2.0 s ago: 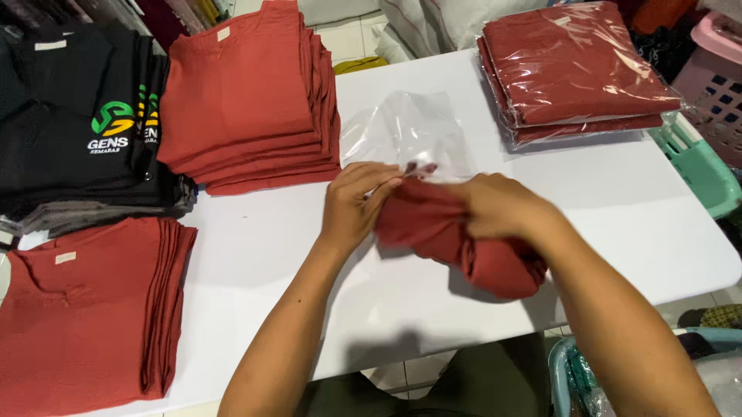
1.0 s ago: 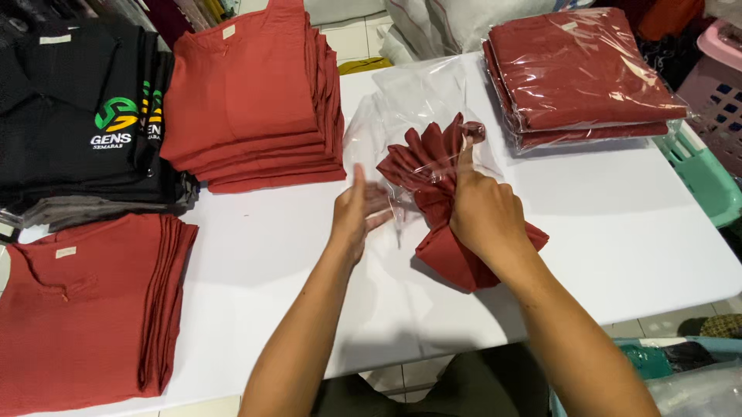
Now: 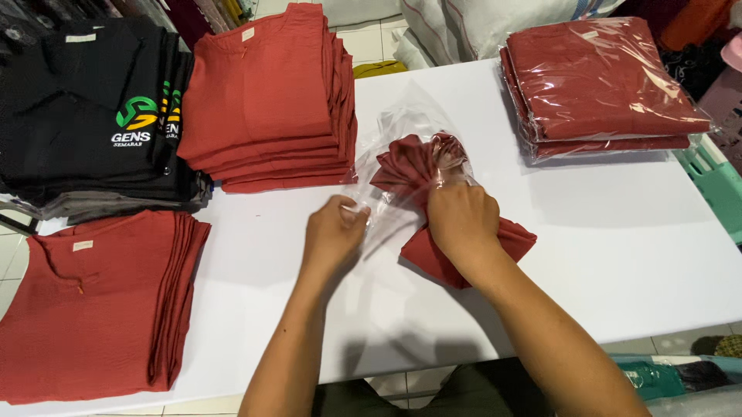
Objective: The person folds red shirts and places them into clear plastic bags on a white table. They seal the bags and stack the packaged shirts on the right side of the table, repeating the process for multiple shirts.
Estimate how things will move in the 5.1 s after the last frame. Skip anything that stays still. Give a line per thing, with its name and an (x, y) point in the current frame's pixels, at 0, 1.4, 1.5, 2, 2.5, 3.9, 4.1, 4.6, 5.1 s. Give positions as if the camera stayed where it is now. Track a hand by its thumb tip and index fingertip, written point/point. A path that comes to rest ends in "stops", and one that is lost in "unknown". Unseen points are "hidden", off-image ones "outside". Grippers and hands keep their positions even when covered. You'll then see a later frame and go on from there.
folded red shirt: (441, 208) (442, 202) (443, 204) (428, 216) (442, 220) (446, 221) (453, 222) (446, 219) (439, 211)
clear plastic bag: (412, 168) (409, 171) (413, 165) (412, 161) (425, 163) (443, 167) (444, 167) (435, 166) (429, 161)
left hand: (367, 211)/(354, 207) (387, 221)/(373, 201) (382, 212)/(365, 192) (378, 199)/(354, 181) (375, 198)/(356, 179) (419, 213)/(384, 198) (397, 202)/(396, 200) (382, 198)/(387, 200) (378, 200)/(375, 198)
right hand: (447, 200)/(446, 206) (456, 188)/(455, 171) (457, 195)/(457, 170) (462, 192)/(467, 171) (441, 193)/(442, 180) (435, 189)/(483, 150) (411, 191)/(423, 161) (385, 203)/(373, 187) (389, 184)/(387, 150)

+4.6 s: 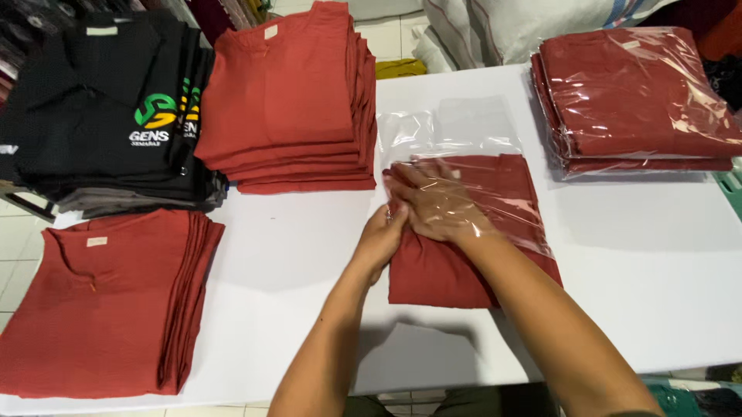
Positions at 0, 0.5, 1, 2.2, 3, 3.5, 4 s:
folded red shirt: (467, 229) (460, 220) (455, 210) (461, 198) (456, 203) (469, 212) (472, 207)
clear plastic bag: (458, 174) (452, 168) (445, 163) (451, 165) (450, 169) (466, 178) (469, 175)
left hand: (401, 204)/(405, 206) (397, 206)/(393, 203) (397, 207)/(393, 201) (418, 204)/(412, 195) (432, 261)/(379, 196) (418, 246)/(401, 221) (414, 247)/(406, 213)
right hand: (405, 210)/(392, 192) (409, 191)/(409, 155) (389, 185)/(380, 160) (407, 205)/(404, 175) (537, 235)/(559, 205) (537, 236)/(548, 229) (537, 232)/(547, 230)

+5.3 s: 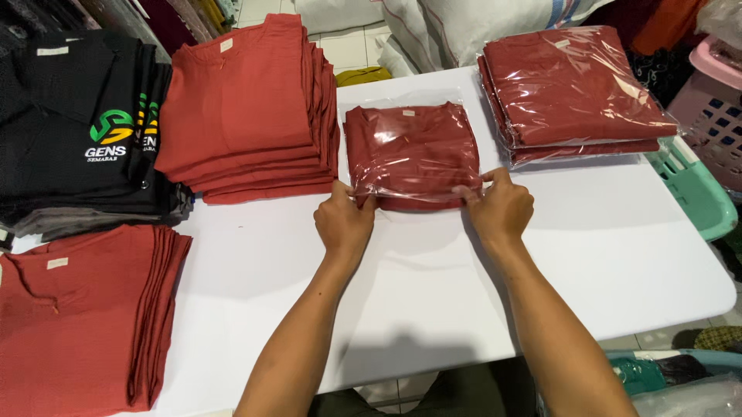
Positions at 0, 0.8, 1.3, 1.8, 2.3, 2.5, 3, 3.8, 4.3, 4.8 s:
folded red shirt: (413, 156) (416, 171) (417, 173) (419, 174) (421, 174) (420, 178) (416, 181) (415, 162) (411, 154) (411, 155)
clear plastic bag: (412, 148) (415, 166) (416, 169) (418, 172) (420, 170) (418, 176) (415, 179) (414, 160) stops
left hand: (370, 198)/(352, 197) (363, 220)/(352, 207) (376, 236)/(376, 228) (374, 250)/(373, 240) (359, 239)/(366, 227) (364, 247)/(370, 236) (368, 246)/(375, 213) (363, 219)/(368, 190) (356, 204)/(359, 191) (358, 210)/(367, 187)
right hand: (458, 194)/(484, 185) (498, 214)/(501, 195) (457, 218)/(454, 218) (480, 224)/(481, 224) (478, 227)/(496, 205) (486, 221)/(493, 211) (488, 229)/(498, 195) (473, 201)/(482, 179) (476, 187)/(479, 182) (469, 198)/(481, 168)

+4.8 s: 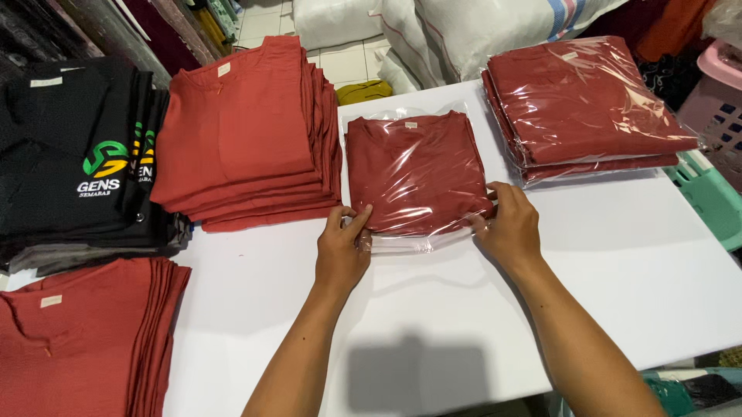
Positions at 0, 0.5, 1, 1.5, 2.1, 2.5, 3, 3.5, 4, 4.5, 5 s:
folded red shirt: (415, 174) (408, 168) (415, 172) (422, 185) (420, 183) (417, 187) (412, 187) (415, 187) (419, 185) (426, 206) (428, 213)
clear plastic bag: (415, 176) (408, 168) (415, 173) (422, 188) (420, 191) (418, 196) (413, 196) (416, 196) (420, 193) (427, 214) (429, 223)
left hand: (361, 233)/(371, 209) (354, 225)/(361, 206) (366, 234)/(371, 221) (371, 270)/(399, 235) (375, 215)/(357, 224) (375, 225)/(368, 219) (376, 227)/(369, 226) (375, 219)/(366, 210) (343, 205)/(368, 208) (353, 200)/(359, 198) (366, 216)/(364, 214)
right hand: (478, 217)/(489, 186) (468, 212)/(482, 199) (487, 208)/(499, 211) (493, 242)/(462, 217) (406, 191)/(418, 153) (385, 175)/(404, 135) (400, 155)/(419, 128) (390, 161)/(413, 159) (387, 159)/(398, 161) (487, 168)/(481, 176) (470, 209)/(490, 192)

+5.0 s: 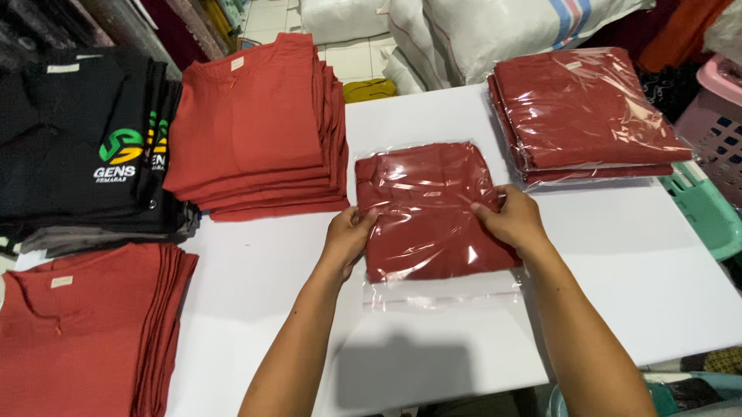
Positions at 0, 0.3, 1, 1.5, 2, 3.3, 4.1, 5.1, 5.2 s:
folded red shirt: (434, 211) (435, 206) (435, 203) (434, 197) (438, 198) (430, 191) (427, 182) (417, 189) (417, 189)
clear plastic bag: (435, 221) (436, 217) (437, 214) (426, 208) (436, 208) (431, 205) (429, 196) (414, 203) (416, 203)
left hand: (373, 211)/(371, 210) (392, 240)/(371, 216) (403, 255)/(403, 252) (397, 256)/(402, 254) (362, 217)/(366, 213) (366, 221)/(369, 228) (366, 216)/(369, 221) (460, 280)/(469, 271) (459, 261)/(475, 239)
right hand: (475, 209)/(494, 193) (491, 210)/(510, 188) (403, 241)/(391, 204) (364, 177)/(368, 156) (379, 171)/(375, 148) (361, 171)/(358, 149) (385, 183)/(387, 156) (488, 248)/(488, 242) (491, 248)/(489, 240)

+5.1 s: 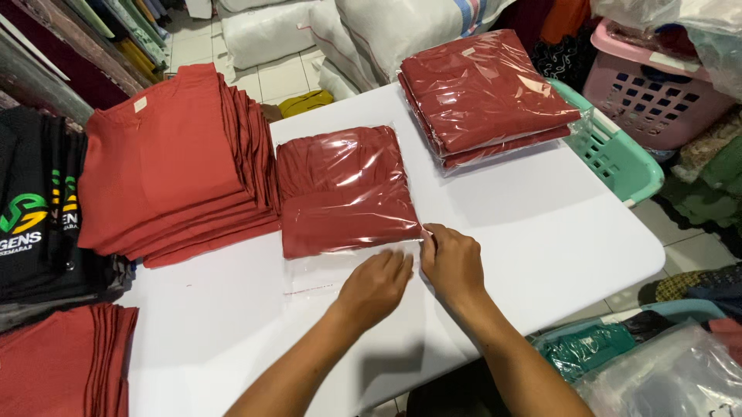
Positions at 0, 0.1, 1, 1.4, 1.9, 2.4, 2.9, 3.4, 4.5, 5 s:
folded red shirt: (344, 192) (344, 192) (353, 185) stops
clear plastic bag: (347, 206) (348, 206) (355, 199) (360, 198) (360, 200) (358, 207) (357, 203) stops
thin adhesive backing strip: hidden hidden hidden hidden hidden (377, 283) (393, 275) (390, 276) (500, 246) hidden
left hand: (404, 270)/(411, 260) (398, 252)/(408, 228) (416, 199)/(408, 169) (409, 189)/(396, 164) (395, 294)/(398, 256) (300, 274)/(300, 288) (297, 281)/(303, 281) (297, 281)/(305, 278) (291, 281)/(298, 286) (297, 282)/(299, 284)
right hand: (424, 234)/(424, 229) (426, 233)/(423, 227) (438, 229)/(437, 222) (443, 232)/(441, 223) (440, 245)/(440, 229) (440, 259)/(443, 238) (301, 282)/(298, 285) (300, 292)/(307, 297) (557, 232)/(561, 237) (424, 283)/(428, 272)

